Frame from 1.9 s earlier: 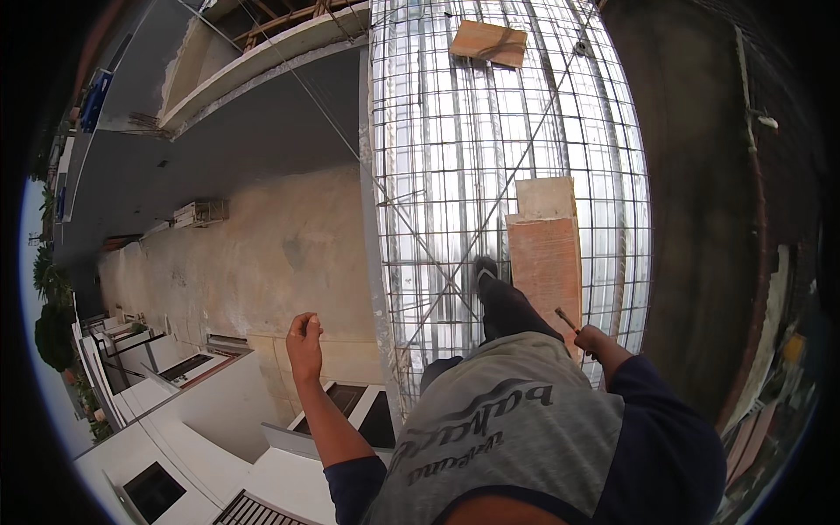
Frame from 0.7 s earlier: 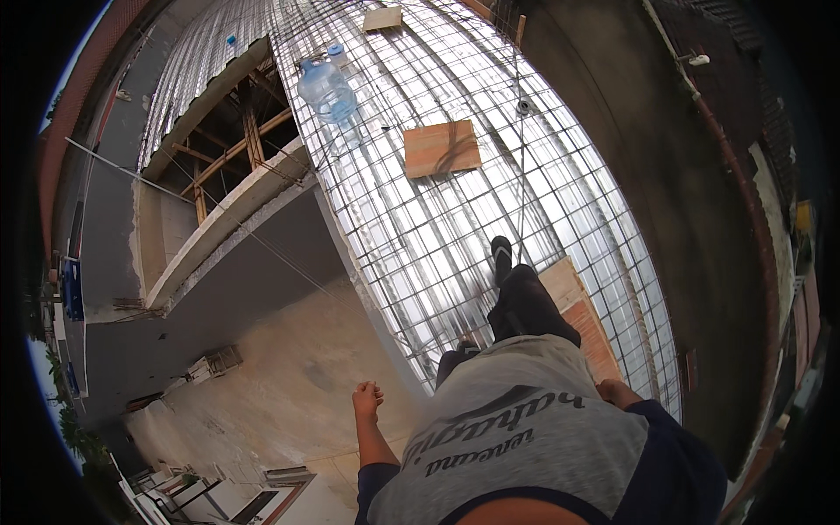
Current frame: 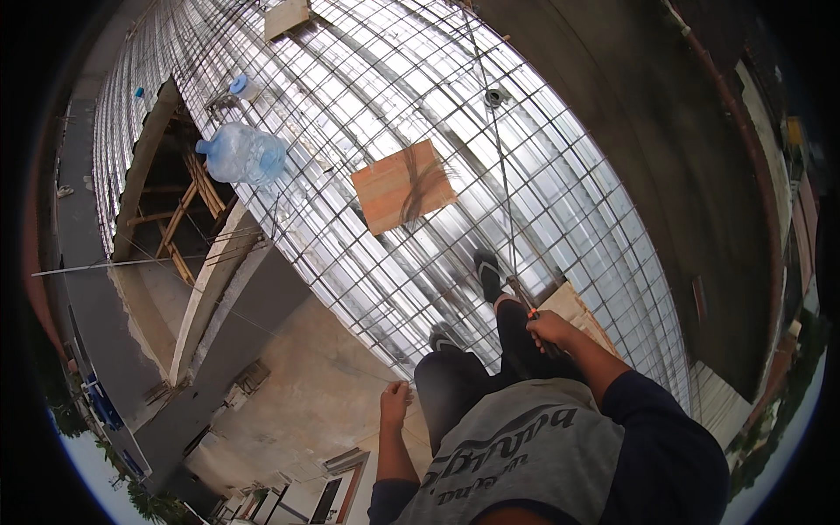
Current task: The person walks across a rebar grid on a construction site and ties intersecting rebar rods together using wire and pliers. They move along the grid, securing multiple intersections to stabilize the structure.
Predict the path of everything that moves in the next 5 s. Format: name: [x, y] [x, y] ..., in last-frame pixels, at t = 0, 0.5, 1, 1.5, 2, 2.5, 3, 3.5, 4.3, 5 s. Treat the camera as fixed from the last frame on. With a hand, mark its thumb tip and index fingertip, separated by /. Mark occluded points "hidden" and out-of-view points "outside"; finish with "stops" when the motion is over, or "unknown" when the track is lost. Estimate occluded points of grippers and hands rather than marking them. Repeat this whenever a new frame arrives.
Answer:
metal pliers with orange-black handles: [526, 303] [457, 325] [432, 319] [440, 316] [441, 316] [460, 312] [557, 335] [551, 220] [472, 90] hidden
bundle of thin tie wires: [415, 193] [415, 193] [411, 195] [411, 196] [415, 200] [386, 232] [340, 316] [321, 325] [270, 149] [229, 49]
left hand: [405, 384]/[407, 384] [390, 280]/[385, 279] [415, 217]/[392, 206] [414, 221]/[402, 214] [417, 215]/[414, 215] [391, 255]/[392, 256] [345, 330]/[350, 328] [321, 332]/[325, 333] [264, 160]/[271, 161] [224, 38]/[229, 40]
right hand: [529, 327]/[532, 332] [456, 340]/[460, 347] [435, 331]/[441, 334] [444, 323]/[448, 327] [444, 329]/[450, 330] [458, 328]/[461, 331] [549, 358]/[550, 361] [550, 241]/[554, 246] [486, 108]/[495, 116] [450, 17]/[454, 25]

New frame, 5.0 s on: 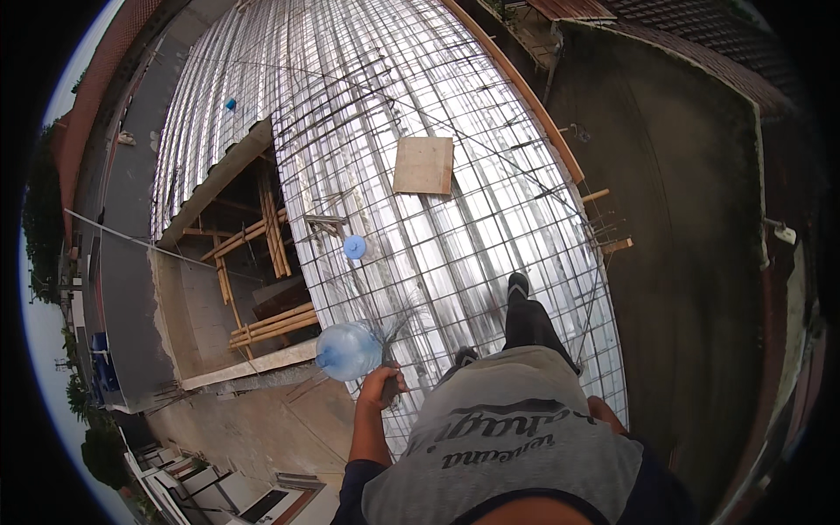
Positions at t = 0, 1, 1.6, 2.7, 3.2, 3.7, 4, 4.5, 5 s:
metal pliers with orange-black handles: hidden [488, 168] hidden hidden outside outside outside [248, 7] [239, 21]
bundle of thin tie wires: [388, 352] [289, 219] [245, 154] hidden [220, 84] [216, 64] [205, 58] [193, 69] [177, 71]
left hand: [394, 371]/[397, 366] [297, 230]/[302, 228] [251, 157]/[255, 159] [237, 95]/[239, 97] [225, 81]/[225, 82] [218, 61]/[219, 63] [208, 56]/[209, 57] [196, 66]/[196, 68] [182, 66]/[182, 68]
right hand: [579, 405]/[577, 407] [493, 182]/[499, 185] [449, 131]/[455, 135] [203, 10]/[201, 14] outside outside outside [263, 7]/[266, 7] [240, 20]/[241, 20]

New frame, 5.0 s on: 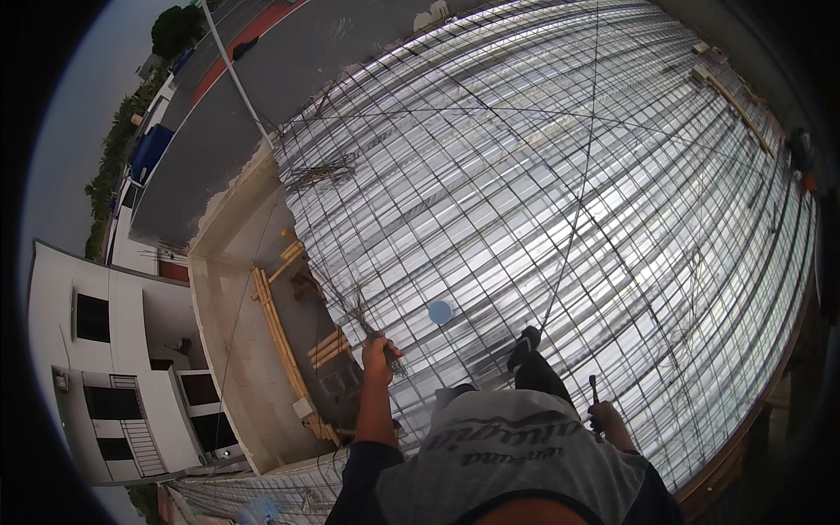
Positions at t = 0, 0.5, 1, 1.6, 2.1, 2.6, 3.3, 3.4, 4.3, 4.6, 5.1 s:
metal pliers with orange-black handles: [595, 395] [600, 275] [577, 244] [545, 149] [526, 102] [484, 83] [450, 40] [447, 33] [390, 38] [374, 38] [354, 39]
bundle of thin tie wires: [364, 324] [362, 337] [345, 209] [346, 184] [344, 156] [319, 107] [315, 89] [317, 86] [276, 93] [277, 91] [297, 70]
left hand: [383, 339]/[383, 334] [384, 345]/[386, 347] [361, 218]/[362, 218] [362, 185]/[363, 188] [362, 153]/[363, 158] [333, 105]/[332, 107] [327, 84]/[327, 88] [328, 82]/[327, 85] [285, 88]/[284, 91] [287, 85]/[286, 89] [305, 64]/[305, 67]
right hand: [590, 409]/[590, 412] [604, 294]/[606, 300] [576, 260]/[580, 266] [548, 157]/[551, 162] [531, 111]/[534, 114] [475, 89]/[478, 92] [453, 43]/[456, 44] [449, 36]/[451, 37] [388, 40]/[391, 40] [380, 39]/[383, 40] [359, 36]/[360, 37]

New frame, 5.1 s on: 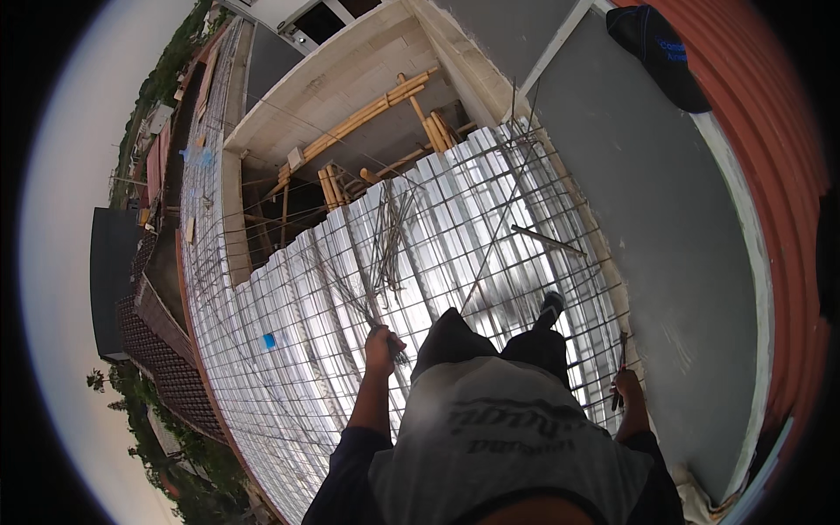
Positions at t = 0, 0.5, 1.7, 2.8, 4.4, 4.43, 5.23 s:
metal pliers with orange-black handles: [622, 361] [618, 350] hidden hidden [595, 383] [593, 381] [560, 296]
bundle of thin tie wires: [366, 315] [392, 342] [408, 374] [412, 412] [373, 420] [370, 418] [394, 399]
left hand: [386, 331]/[388, 327] [412, 361]/[415, 361] [434, 395]/[438, 386] [434, 439]/[441, 438] [389, 432]/[397, 434] [386, 431]/[395, 433] [408, 418]/[411, 420]
right hand: [613, 378]/[612, 378] [616, 368]/[615, 374] [553, 325]/[557, 330] [560, 358]/[563, 362] [585, 406]/[585, 408] [584, 406]/[585, 407] [569, 320]/[576, 309]

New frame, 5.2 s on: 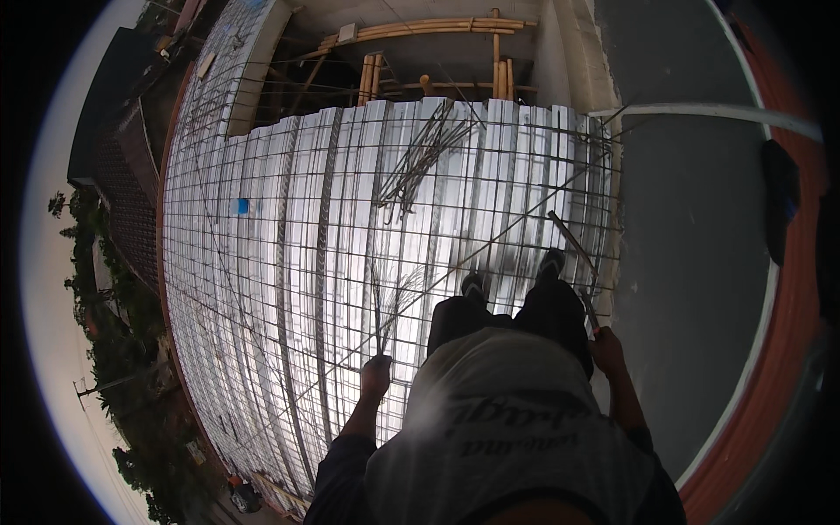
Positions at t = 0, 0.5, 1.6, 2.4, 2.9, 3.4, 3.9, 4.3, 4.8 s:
metal pliers with orange-black handles: [592, 316] [591, 295] [567, 306] [653, 300] [674, 304] [673, 306] [670, 293] [650, 301] [631, 308]
bundle of thin tie wires: [381, 335] [448, 339] [412, 313] [454, 257] [472, 245] [480, 230] [467, 242] [453, 228] [409, 235]
left hand: [388, 361]/[389, 363] [471, 359]/[465, 363] [428, 341]/[430, 347] [478, 280]/[477, 288] [497, 269]/[494, 276] [505, 252]/[501, 258] [492, 267]/[491, 274] [474, 250]/[473, 258] [423, 254]/[426, 263]
right hand: [591, 342]/[598, 335] [603, 323]/[604, 315] [580, 327]/[587, 318] [650, 316]/[659, 326] [673, 319]/[679, 331] [670, 320]/[675, 331] [667, 310]/[673, 321] [646, 319]/[653, 330] [614, 323]/[620, 326]

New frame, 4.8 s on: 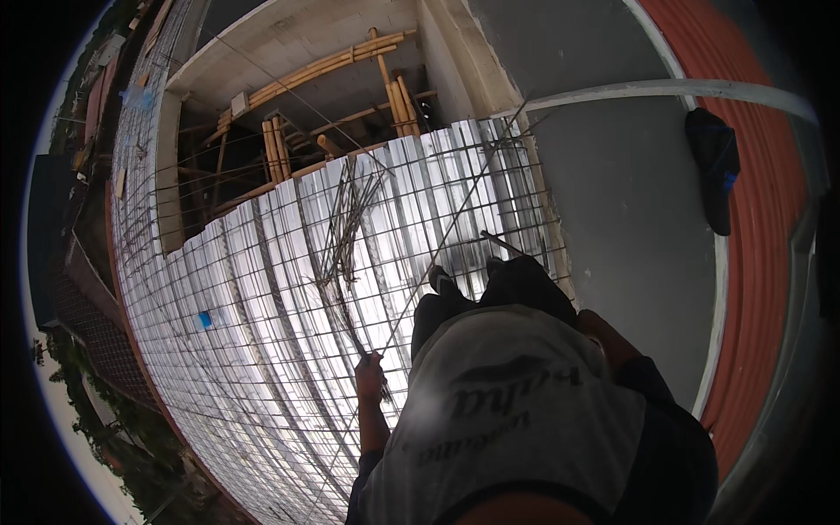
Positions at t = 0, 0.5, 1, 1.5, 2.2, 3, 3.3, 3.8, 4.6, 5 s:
metal pliers with orange-black handles: [584, 316] [566, 331] [721, 284] [715, 282] [718, 281] [717, 283] [716, 283] [715, 285] [681, 266] [584, 228]
bundle of thin tie wires: [357, 341] [346, 325] [337, 291] [325, 318] [336, 301] [350, 292] [360, 287] [375, 279] [375, 241] [383, 275]
left hand: [376, 354]/[382, 358] [359, 339]/[365, 346] [347, 308]/[351, 315] [337, 331]/[341, 338] [350, 320]/[353, 328] [362, 309]/[364, 318] [369, 306]/[371, 315] [386, 295]/[387, 304] [387, 261]/[388, 270] [402, 290]/[402, 299]
right hand: [572, 331]/[580, 331] [572, 350]/[579, 348] [700, 297]/[711, 300] [697, 290]/[703, 297] [704, 291]/[708, 297] [703, 296]/[708, 301] [705, 296]/[709, 302] [703, 297]/[714, 298] [674, 284]/[682, 279] [590, 248]/[596, 244]

